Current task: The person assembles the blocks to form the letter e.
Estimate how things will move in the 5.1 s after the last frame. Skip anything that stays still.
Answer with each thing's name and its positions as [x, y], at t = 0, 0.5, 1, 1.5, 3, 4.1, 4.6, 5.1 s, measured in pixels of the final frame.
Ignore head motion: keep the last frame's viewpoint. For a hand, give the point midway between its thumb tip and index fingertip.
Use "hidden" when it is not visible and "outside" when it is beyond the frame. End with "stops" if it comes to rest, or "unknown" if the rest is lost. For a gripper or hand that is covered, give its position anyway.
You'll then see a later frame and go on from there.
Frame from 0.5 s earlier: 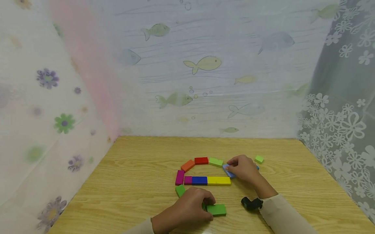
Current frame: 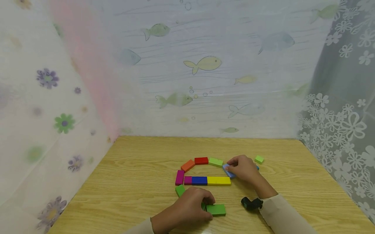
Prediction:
small teal blue block: [257, 168] [257, 168] [257, 168] hidden [253, 167] [248, 180] [241, 190] [235, 197]
right hand: [224, 166] [224, 166] [224, 165] [232, 160] [247, 168] [241, 182] [235, 192] [230, 200]

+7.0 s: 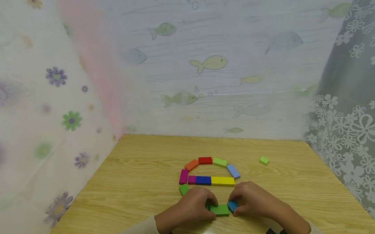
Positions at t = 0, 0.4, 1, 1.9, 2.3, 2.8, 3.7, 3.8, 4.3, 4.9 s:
small lime green block: [264, 161] [264, 161] [264, 161] [264, 161] [264, 161] [264, 160] [251, 151] [250, 152] [243, 154] [230, 168]
left hand: [215, 213] [215, 213] [215, 213] [215, 214] [216, 213] [214, 212] [202, 192] stops
right hand: [228, 209] [228, 207] [235, 184] [255, 159] [257, 159] [259, 159] [251, 154] [251, 154] [244, 159] [232, 173]

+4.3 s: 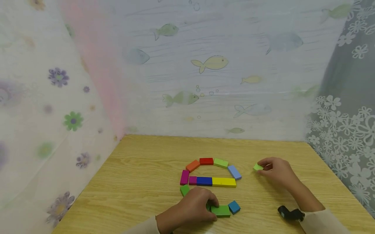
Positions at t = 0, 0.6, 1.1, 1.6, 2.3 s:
small lime green block: [258, 167] [249, 186] [244, 195] [242, 198] hidden
right hand: [255, 169] [245, 187] [241, 197] [239, 200] unknown

